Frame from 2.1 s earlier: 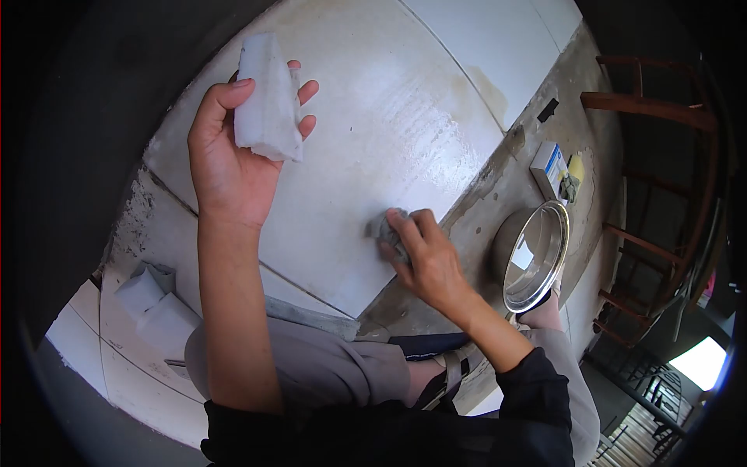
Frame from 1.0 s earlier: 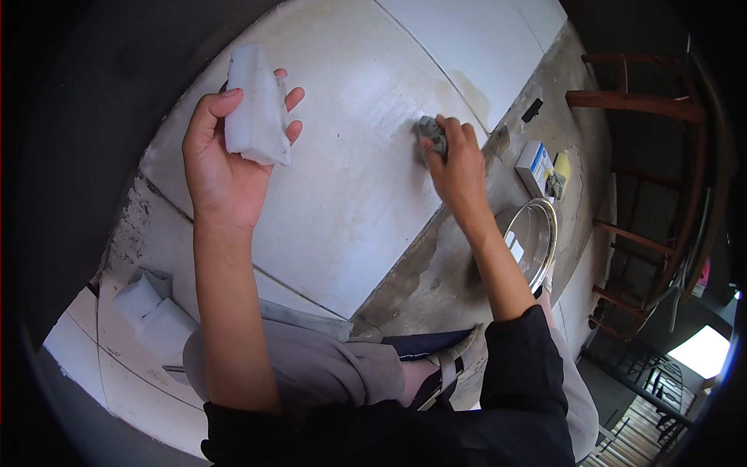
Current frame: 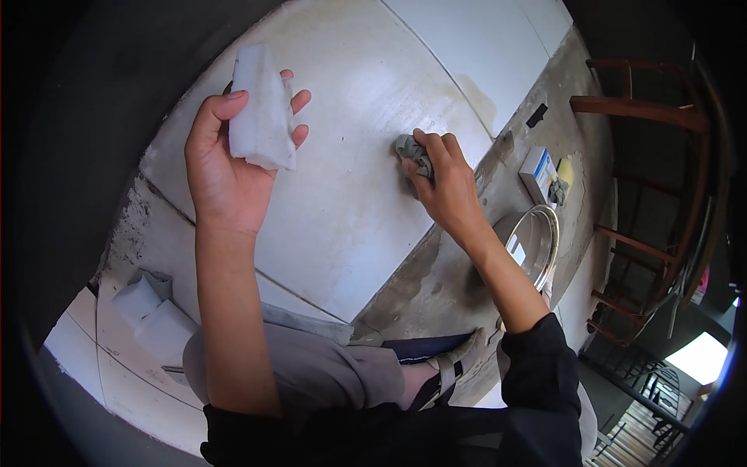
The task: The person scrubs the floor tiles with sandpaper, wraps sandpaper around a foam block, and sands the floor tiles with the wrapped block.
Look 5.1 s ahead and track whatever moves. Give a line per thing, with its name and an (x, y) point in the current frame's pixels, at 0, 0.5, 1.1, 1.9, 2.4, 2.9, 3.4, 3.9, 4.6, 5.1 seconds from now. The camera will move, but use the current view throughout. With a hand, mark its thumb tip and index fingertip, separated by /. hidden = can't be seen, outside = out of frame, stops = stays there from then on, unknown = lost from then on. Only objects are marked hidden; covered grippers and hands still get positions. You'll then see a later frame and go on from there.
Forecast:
large white foam block: (260, 107) (263, 110) (257, 110) (265, 113) (260, 111) (258, 108) (260, 105) (273, 144) outside (263, 438)
small foam block wrapped in gray sandpaper: (413, 155) (413, 143) (456, 90) (445, 92) (450, 84) (398, 153) (350, 230) (341, 246) (482, 361) (492, 344)
left hand: (237, 89)/(269, 69) (239, 93)/(269, 72) (233, 91)/(265, 71) (242, 94)/(270, 73) (237, 93)/(268, 72) (233, 89)/(267, 68) (233, 88)/(267, 66) (255, 138)/(263, 98) outside outside/(238, 416)
right hand: (417, 153)/(425, 128) (415, 145)/(422, 122) (443, 94)/(454, 77) (436, 95)/(447, 79) (441, 90)/(452, 74) (391, 165)/(401, 135) (358, 230)/(367, 196) (339, 255)/(356, 229) (506, 355)/(500, 351) (513, 339)/(509, 333)

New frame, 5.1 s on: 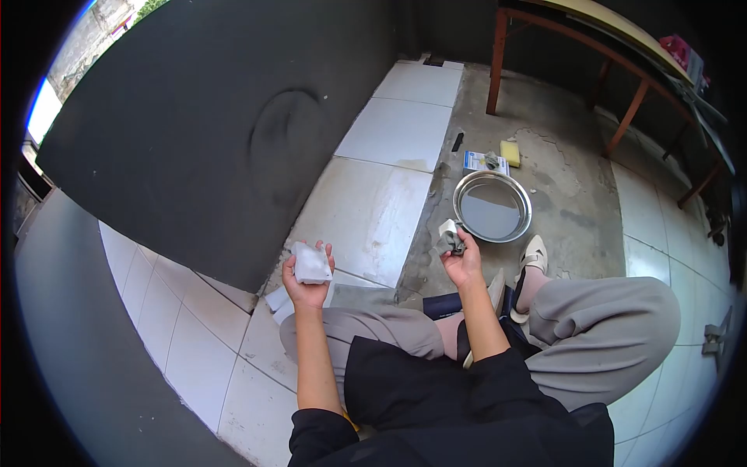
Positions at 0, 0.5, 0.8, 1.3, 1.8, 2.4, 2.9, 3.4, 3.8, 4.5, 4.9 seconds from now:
large white foam block: (310, 263) (443, 246) (456, 240) (453, 242) (453, 249) (450, 257) (344, 224) (323, 226) (321, 226) (313, 213) (313, 213)
small foam block wrapped in gray sandpaper: (451, 238) (463, 215) (463, 211) (460, 216) (455, 219) (469, 225) (493, 215) (487, 214) (485, 213) (383, 270) (372, 270)
left hand: (293, 256)/(304, 240) (448, 250)/(445, 215) (462, 249)/(456, 218) (457, 251)/(450, 220) (456, 257)/(449, 226) (452, 265)/(456, 232) (350, 222)/(344, 204) (326, 218)/(320, 207) (323, 218)/(318, 208) (314, 204)/(309, 197) (312, 203)/(310, 197)
right hand: (461, 228)/(455, 226) (474, 210)/(471, 202) (467, 211)/(468, 207) (477, 210)/(462, 210) (468, 214)/(447, 214) (482, 210)/(473, 207) (492, 203)/(489, 201) (483, 217)/(488, 204) (483, 217)/(488, 204) (386, 280)/(381, 266) (379, 280)/(369, 267)

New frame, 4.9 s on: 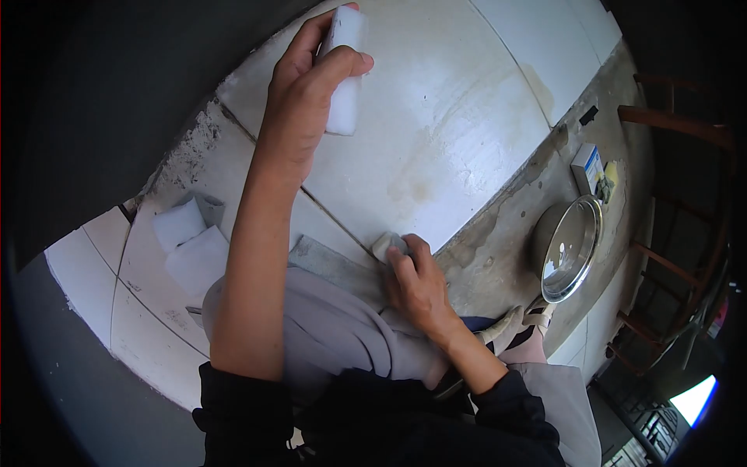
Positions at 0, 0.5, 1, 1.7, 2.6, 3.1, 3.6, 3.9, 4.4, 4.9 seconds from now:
large white foam block: (343, 71) (314, 80) (315, 90) (306, 105) (313, 127) (315, 126) (308, 127) (315, 131) (313, 134) hidden
small foam block wrapped in gray sandpaper: (391, 249) (400, 273) (390, 258) (391, 262) (380, 254) (349, 225) (369, 244) (349, 226) (354, 232) (378, 253)
left hand: (365, 52)/(356, 14) (334, 39)/(331, 12) (350, 36)/(330, 13) (336, 49)/(321, 17) (345, 67)/(333, 27) (351, 50)/(336, 28) (356, 51)/(328, 27) (360, 65)/(339, 30) (346, 61)/(335, 30) (310, 74)/(308, 36)
right hand: (393, 271)/(390, 246) (402, 288)/(395, 266) (395, 275)/(384, 257) (394, 275)/(387, 267) (383, 267)/(377, 260) (361, 251)/(353, 240) (377, 263)/(371, 256) (361, 251)/(354, 242) (369, 255)/(360, 249) (391, 262)/(383, 264)

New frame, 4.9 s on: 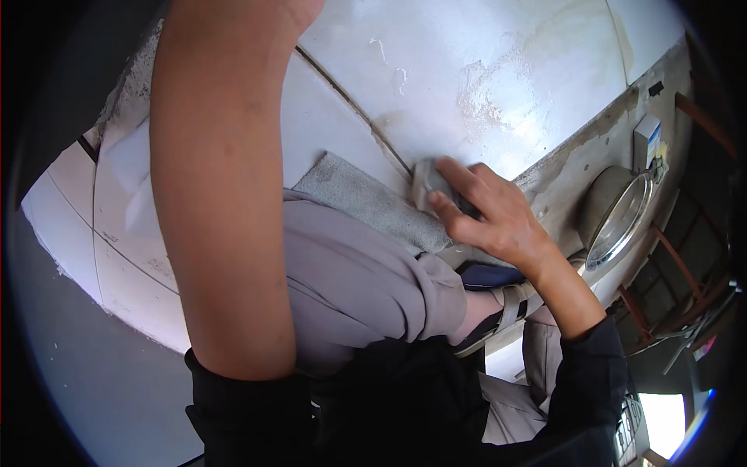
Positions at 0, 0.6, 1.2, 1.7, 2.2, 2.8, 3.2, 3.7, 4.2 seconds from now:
small foam block wrapped in gray sandpaper: (435, 187) (423, 174) (439, 194) (448, 200) (452, 206) (520, 129) (518, 150) (449, 187) (447, 176)
right hand: (449, 200)/(443, 205) (432, 192)/(427, 195) (450, 220)/(441, 207) (447, 221)/(443, 197) (447, 222)/(446, 203) (500, 154)/(517, 127) (497, 174)/(516, 147) (452, 199)/(464, 172) (456, 191)/(460, 159)

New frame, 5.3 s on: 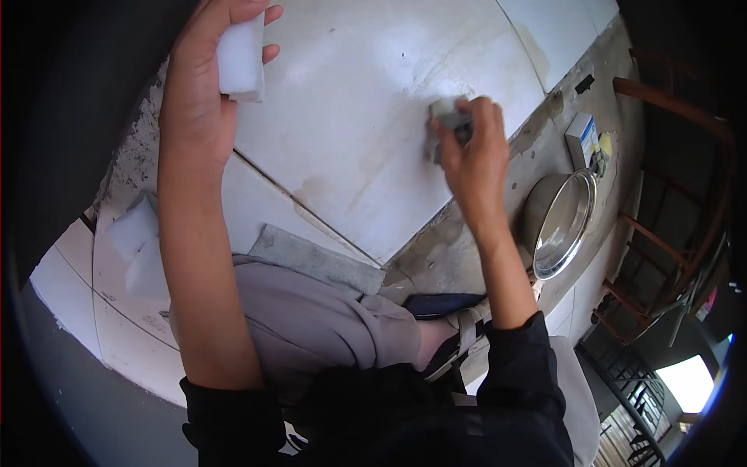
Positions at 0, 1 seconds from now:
large white foam block: (240, 51) (243, 36)
small foam block wrapped in gray sandpaper: (451, 123) (361, 189)
right hand: (434, 132)/(449, 114) (385, 193)/(376, 162)

